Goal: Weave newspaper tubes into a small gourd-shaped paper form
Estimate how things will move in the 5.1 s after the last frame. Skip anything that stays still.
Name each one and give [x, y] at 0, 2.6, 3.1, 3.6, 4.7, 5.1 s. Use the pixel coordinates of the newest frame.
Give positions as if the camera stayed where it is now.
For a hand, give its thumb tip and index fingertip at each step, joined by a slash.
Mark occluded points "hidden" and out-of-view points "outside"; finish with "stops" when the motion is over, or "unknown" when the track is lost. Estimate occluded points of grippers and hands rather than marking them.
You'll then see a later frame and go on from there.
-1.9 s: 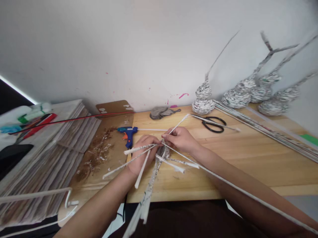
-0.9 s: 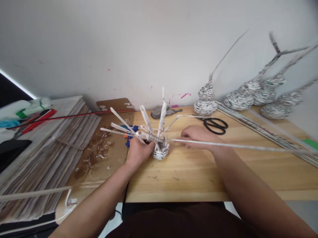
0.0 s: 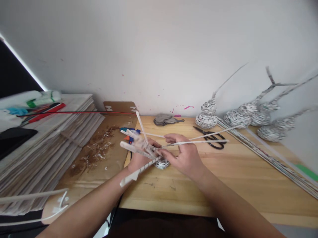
unfinished woven newspaper gourd with tube spokes: [161, 160] [165, 160] [165, 161] [161, 153] [164, 150] [167, 149]
left hand: [161, 150]/[161, 149] [162, 149]/[162, 152] [162, 149]/[163, 153] [154, 144]/[155, 145] [158, 143]/[159, 145] [160, 142]/[160, 146]
right hand: [161, 151]/[165, 136] [168, 152]/[167, 152] [170, 154]/[163, 156] [169, 148]/[162, 143] [165, 142]/[161, 138] [165, 139]/[165, 139]

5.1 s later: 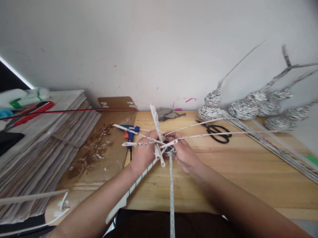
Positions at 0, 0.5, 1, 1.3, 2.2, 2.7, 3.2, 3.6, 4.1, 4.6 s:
left hand: [161, 140]/[162, 143] [167, 148]/[170, 136] [160, 134]/[162, 130] [165, 141]/[166, 137] [164, 142]/[163, 146] [165, 142]/[165, 140] [165, 140]/[164, 139] [165, 139]/[163, 141] [163, 139]/[163, 139] [166, 144]/[166, 145]
right hand: [167, 137]/[166, 135] [172, 130]/[173, 134] [172, 131]/[173, 132] [169, 135]/[171, 136] [166, 151]/[164, 140] [164, 147]/[164, 142] [171, 137]/[171, 140] [172, 133]/[173, 139] [167, 139]/[169, 139] [166, 141]/[170, 139]

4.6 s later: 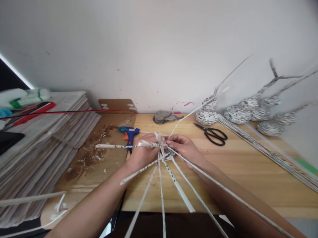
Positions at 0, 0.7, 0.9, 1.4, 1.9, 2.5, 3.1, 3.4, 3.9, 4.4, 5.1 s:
right hand: [166, 142]/[169, 141] [167, 142]/[167, 141] [168, 141]/[167, 140] [167, 146]/[167, 140] [170, 141]/[169, 140] [169, 143]/[170, 143] [192, 119]/[192, 121] [179, 126]/[182, 139] [166, 150]/[163, 147] [176, 132]/[176, 130] [174, 137]/[174, 137]

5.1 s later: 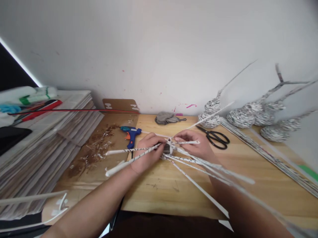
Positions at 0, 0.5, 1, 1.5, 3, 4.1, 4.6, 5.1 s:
unfinished woven newspaper gourd with tube spokes: [168, 149] [167, 151] [163, 151] [161, 154] [160, 151] [162, 154] [164, 156] [164, 157]
left hand: [163, 143]/[168, 143] [163, 143]/[166, 143] [162, 142]/[166, 145] [160, 145]/[166, 143] [160, 140]/[159, 140] [159, 145]/[160, 145] [160, 147]/[160, 150] [161, 146]/[159, 150]
right hand: [176, 138]/[176, 139] [170, 146]/[171, 145] [167, 145]/[169, 145] [165, 146]/[165, 146] [202, 118]/[174, 133] [156, 165]/[153, 144] [161, 168]/[157, 150] [166, 145]/[164, 144]

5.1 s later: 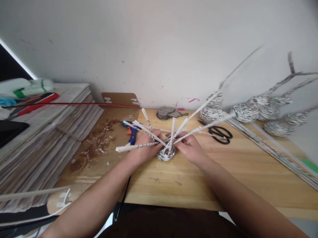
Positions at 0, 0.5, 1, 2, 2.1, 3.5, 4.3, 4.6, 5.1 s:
left hand: [163, 141]/[161, 145] [163, 141]/[161, 146] [164, 142]/[162, 146] [167, 142]/[167, 142] [167, 141]/[166, 141] [164, 140]/[169, 143] [166, 141]/[168, 142] [165, 137]/[166, 140] [167, 141]/[170, 142]
right hand: [169, 140]/[166, 139] [169, 140]/[168, 138] [170, 141]/[169, 136] [189, 127]/[185, 126] [185, 127]/[180, 128] [171, 143]/[171, 141] [171, 141]/[175, 138] [171, 137]/[168, 133] [174, 134]/[167, 134]

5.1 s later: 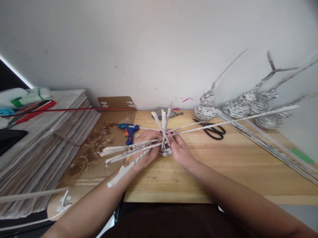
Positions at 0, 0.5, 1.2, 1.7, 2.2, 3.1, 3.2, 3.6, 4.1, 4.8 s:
unfinished woven newspaper gourd with tube spokes: [166, 147] [168, 144] [165, 149] [165, 147] [166, 148] [165, 147] [165, 148] [165, 154] [164, 154] [167, 153]
left hand: [161, 140]/[164, 141] [161, 145]/[167, 130] [163, 139]/[166, 136] [163, 140]/[162, 140] unknown
right hand: [167, 132]/[161, 133] [171, 127]/[168, 132] [166, 132]/[163, 137] [164, 136]/[163, 134] [164, 139]/[166, 137] [168, 138]/[172, 144] [168, 139]/[172, 145] [162, 157]/[161, 155] [171, 148]/[167, 149] [183, 124]/[192, 122]

